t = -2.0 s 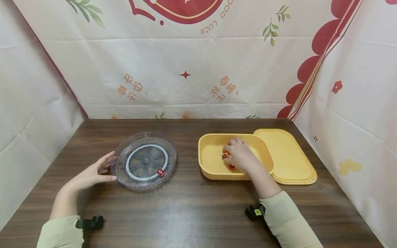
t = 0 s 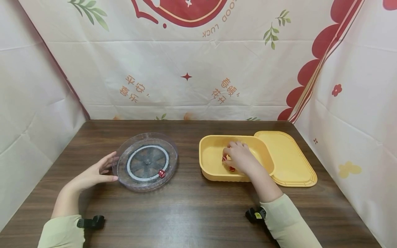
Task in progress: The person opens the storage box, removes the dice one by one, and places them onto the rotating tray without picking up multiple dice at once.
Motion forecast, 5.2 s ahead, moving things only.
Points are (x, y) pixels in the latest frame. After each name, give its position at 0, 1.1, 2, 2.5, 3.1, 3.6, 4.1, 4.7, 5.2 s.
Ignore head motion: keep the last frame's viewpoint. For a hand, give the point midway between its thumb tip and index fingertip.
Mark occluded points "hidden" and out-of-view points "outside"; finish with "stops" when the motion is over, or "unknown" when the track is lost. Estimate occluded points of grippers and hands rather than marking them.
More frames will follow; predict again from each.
red die with white pips: (225, 158) (220, 156) (208, 156) (198, 156) (185, 158) (178, 157) (171, 157) (167, 158) (165, 158)
right hand: (230, 162) (225, 159) (214, 158) (204, 158) (190, 159) (184, 158) (178, 158) (174, 160) (171, 160)

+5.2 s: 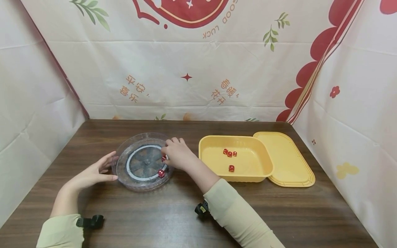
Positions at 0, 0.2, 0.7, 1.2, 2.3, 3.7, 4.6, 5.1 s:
right hand: (170, 160) (170, 160) (171, 160) (172, 159) (185, 159) (207, 159) (222, 159) (228, 161)

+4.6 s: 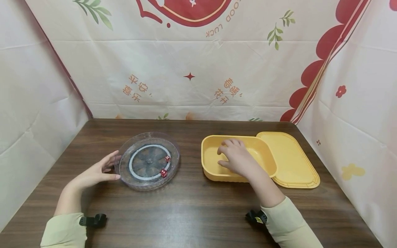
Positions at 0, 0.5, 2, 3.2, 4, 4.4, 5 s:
red die with white pips: (234, 169) (234, 169) (234, 167) (232, 160) (223, 157) (216, 157) (203, 157)
right hand: (224, 159) (231, 161) (241, 169) (238, 162) (229, 159) (222, 158) (210, 158)

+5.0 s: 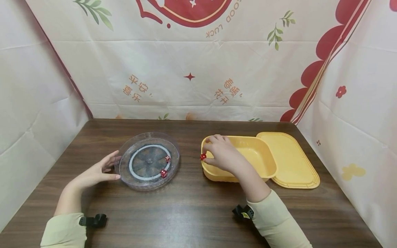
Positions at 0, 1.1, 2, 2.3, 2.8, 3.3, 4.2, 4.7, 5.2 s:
red die with white pips: (203, 157) (183, 159) (170, 162) (169, 166) stops
right hand: (210, 159) (189, 159) (177, 164) (175, 164) (175, 164) (178, 163) (193, 160) (207, 158) (216, 157)

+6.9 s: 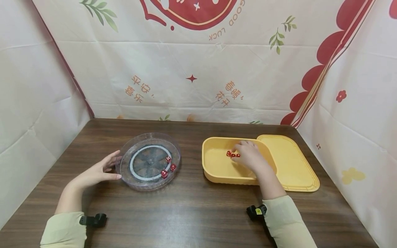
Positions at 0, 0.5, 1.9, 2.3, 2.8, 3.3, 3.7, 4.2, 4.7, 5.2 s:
red die with white pips: (233, 156) (233, 156) (233, 157) (230, 157) (225, 157) (218, 159) (209, 159) (199, 160) (189, 161) (178, 160)
right hand: (238, 156) (238, 158) (238, 159) (235, 159) (231, 160) (223, 161) (214, 162) (203, 162) (194, 163) (183, 163)

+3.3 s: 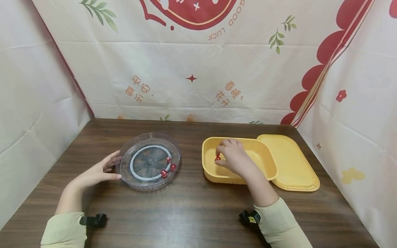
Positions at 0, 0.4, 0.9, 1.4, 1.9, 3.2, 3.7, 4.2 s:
red die with white pips: (218, 158) (209, 159) (199, 160) (189, 161) (178, 160) (162, 163) stops
right hand: (223, 161) (214, 162) (203, 162) (194, 163) (183, 162) (168, 164) (168, 165) (175, 163)

